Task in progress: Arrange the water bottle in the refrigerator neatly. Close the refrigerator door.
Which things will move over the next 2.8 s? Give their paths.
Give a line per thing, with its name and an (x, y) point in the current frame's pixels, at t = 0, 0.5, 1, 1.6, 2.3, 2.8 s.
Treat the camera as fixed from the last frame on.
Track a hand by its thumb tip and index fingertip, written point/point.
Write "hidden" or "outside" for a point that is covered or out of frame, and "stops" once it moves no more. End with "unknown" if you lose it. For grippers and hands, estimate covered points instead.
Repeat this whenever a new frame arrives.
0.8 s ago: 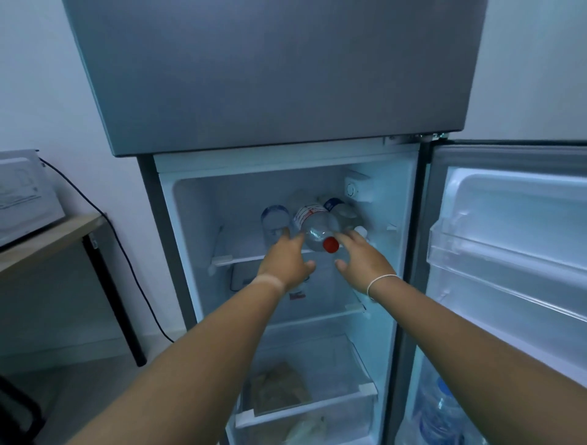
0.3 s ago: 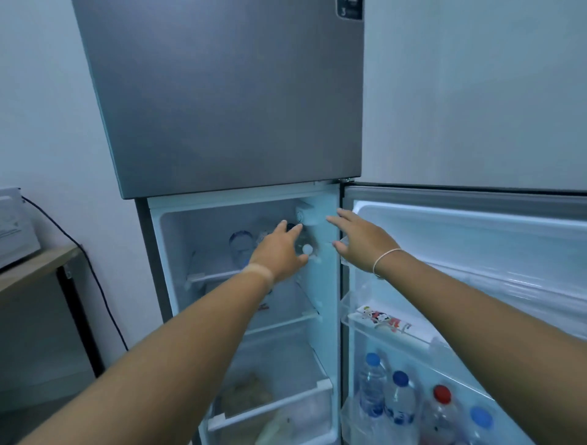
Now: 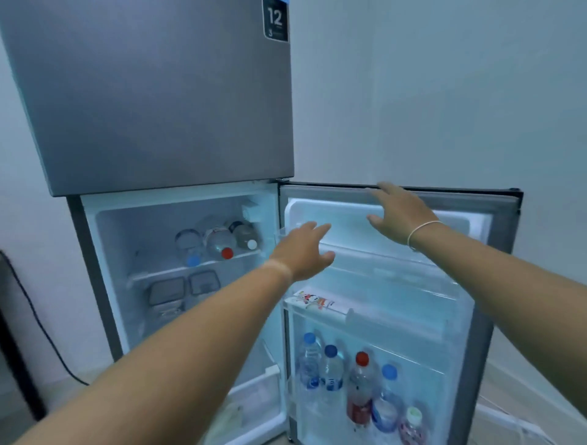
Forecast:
gray lower refrigerator door: (390, 317) (400, 344) (380, 388) (211, 425) (189, 316) (195, 294)
left hand: (332, 250)/(328, 220) (463, 297)/(449, 262) (390, 307)/(374, 310) (114, 258)/(121, 287) (102, 233)/(86, 203) (110, 229)/(90, 197)
right hand: (369, 213)/(368, 185) (475, 221)/(471, 197) (452, 209)/(434, 218) (166, 230)/(160, 224) (171, 226)/(168, 199) (165, 233)/(168, 202)

